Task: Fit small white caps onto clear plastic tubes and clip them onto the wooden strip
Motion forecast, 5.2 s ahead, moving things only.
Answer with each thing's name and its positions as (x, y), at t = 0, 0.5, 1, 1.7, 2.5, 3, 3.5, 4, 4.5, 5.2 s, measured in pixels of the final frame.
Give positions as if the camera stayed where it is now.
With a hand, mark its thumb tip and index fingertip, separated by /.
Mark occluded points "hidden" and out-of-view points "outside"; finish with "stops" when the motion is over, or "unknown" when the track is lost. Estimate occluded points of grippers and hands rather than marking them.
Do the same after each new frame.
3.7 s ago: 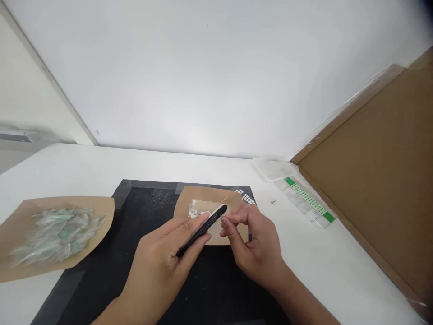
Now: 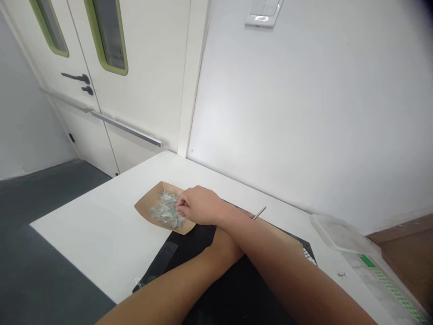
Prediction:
black nail file: hidden (244, 219) (251, 225) (266, 237) (271, 247) (275, 250) (272, 248) (277, 251) (276, 249) (269, 245)
small clear plastic tube: hidden (176, 220) (215, 227) (283, 240) (285, 242) (287, 242) (285, 244) (291, 244) (284, 247) (277, 246)
right hand: (179, 209)/(181, 213) (179, 230)/(179, 223) (224, 200)/(223, 202) (290, 242)/(282, 244) (291, 251)/(289, 249) (294, 249)/(295, 263) (293, 247)/(297, 267) (296, 247)/(300, 261) (293, 248)/(293, 260) (287, 247)/(289, 261)

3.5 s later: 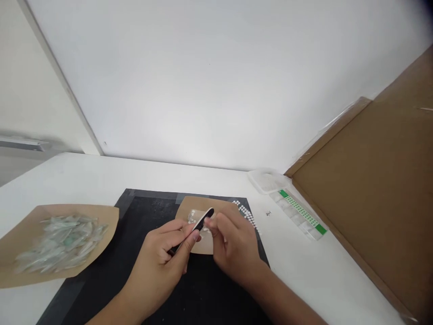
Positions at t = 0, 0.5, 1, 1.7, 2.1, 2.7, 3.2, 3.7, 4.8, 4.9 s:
small clear plastic tube: (206, 220) (213, 216) (207, 223) (201, 225) (205, 215) (199, 224) (205, 217) (201, 222) (209, 211) (203, 222)
left hand: (199, 234)/(193, 263) (201, 233)/(196, 263) (201, 232)/(193, 264) (198, 230)/(188, 263) (197, 229)/(186, 262) (197, 229)/(190, 259) (197, 230)/(193, 254) stops
right hand: (213, 220)/(217, 239) (218, 217)/(221, 230) (215, 220)/(215, 233) (211, 221)/(212, 235) (210, 218)/(213, 234) (208, 216)/(211, 231) (211, 213)/(215, 226) (210, 215)/(216, 230) stops

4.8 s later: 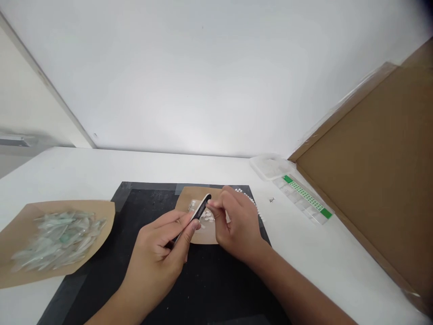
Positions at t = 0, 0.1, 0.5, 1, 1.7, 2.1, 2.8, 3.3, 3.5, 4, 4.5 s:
black nail file: (193, 219) (191, 221) (193, 222) (195, 223) (198, 225) (196, 217) (190, 221) (194, 221) (194, 224) (200, 225) (197, 230)
small clear plastic tube: (208, 203) (201, 215) (222, 200) (219, 204) (216, 207) (218, 208) (213, 218) (209, 215) (209, 216) (212, 214) (207, 217)
left hand: (196, 225)/(194, 251) (197, 224)/(195, 248) (198, 225)/(205, 221) (199, 226)/(199, 217) (200, 228)/(204, 223) (196, 226)/(197, 219) (196, 226)/(197, 219) (197, 225)/(197, 210) (197, 227)/(202, 212) (199, 233)/(213, 218) (198, 232)/(213, 223)
right hand: (212, 207)/(218, 223) (210, 209)/(216, 224) (226, 200)/(228, 207) (220, 205)/(224, 210) (216, 210)/(219, 213) (219, 209)/(221, 206) (211, 222)/(214, 218) (212, 218)/(210, 217) (212, 216)/(213, 221) (218, 217)/(219, 228) (217, 220)/(217, 235)

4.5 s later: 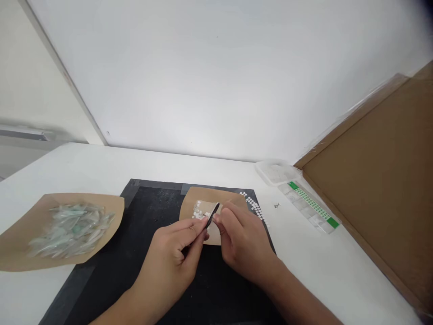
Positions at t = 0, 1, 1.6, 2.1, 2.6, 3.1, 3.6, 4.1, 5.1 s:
black nail file: (204, 228) (200, 223) (202, 223) (202, 223) (201, 217) stops
small clear plastic tube: (214, 217) (206, 218) (206, 220) (211, 206) (211, 206) (210, 206) (215, 200) (215, 199) (210, 214)
left hand: (206, 231)/(220, 223) (201, 225)/(213, 220) (203, 226)/(213, 233) (203, 224)/(208, 240) (201, 223)/(209, 230) (202, 224)/(207, 235) (202, 226)/(214, 224) (203, 229)/(214, 224) (201, 224)/(211, 214)
right hand: (224, 220)/(223, 235) (214, 222)/(213, 234) (216, 218)/(214, 232) (219, 212)/(220, 226) (218, 212)/(218, 224) (218, 211)/(219, 224) (222, 205)/(223, 219) (223, 203)/(226, 219) (216, 213)/(217, 222)

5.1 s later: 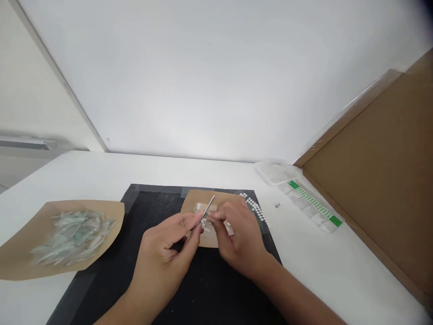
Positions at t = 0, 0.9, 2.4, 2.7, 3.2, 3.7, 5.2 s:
black nail file: (200, 220) (200, 225) (203, 228) (205, 226) (204, 227) (205, 227) (198, 231)
small clear plastic tube: (208, 216) (220, 207) (217, 223) (220, 225) (218, 231) (216, 232) (209, 222)
left hand: (200, 226)/(210, 215) (205, 227)/(211, 212) (205, 229)/(213, 214) (206, 232)/(211, 214) (209, 232)/(213, 216) (210, 230)/(215, 216) (201, 231)/(214, 221)
right hand: (215, 214)/(216, 223) (223, 211)/(224, 215) (219, 221)/(221, 223) (227, 220)/(230, 232) (222, 228)/(221, 235) (221, 230)/(219, 237) (217, 215)/(220, 228)

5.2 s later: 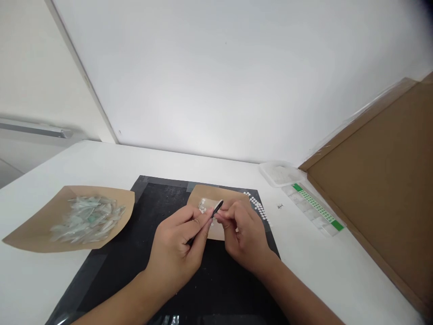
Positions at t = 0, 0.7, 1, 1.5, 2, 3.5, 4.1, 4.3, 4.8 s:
black nail file: (207, 221) (206, 218) (193, 202) (178, 196) (180, 196) (181, 197) (181, 200) (183, 198) (185, 198)
small clear plastic tube: (217, 214) (216, 211) (234, 202) (234, 201) (239, 197) (241, 204) (239, 202) stops
left hand: (210, 221)/(223, 213) (208, 220)/(222, 211) (197, 202)/(203, 189) (181, 195)/(182, 190) (180, 197)/(181, 196) (180, 197)/(181, 199) (182, 198)/(182, 201) (182, 198)/(183, 200) (185, 199)/(186, 202)
right hand: (224, 209)/(228, 220) (222, 210)/(224, 220) (236, 202)/(237, 206) (234, 204)/(235, 203) (240, 197)/(239, 197) (244, 205)/(248, 212) (243, 205)/(240, 204) stops

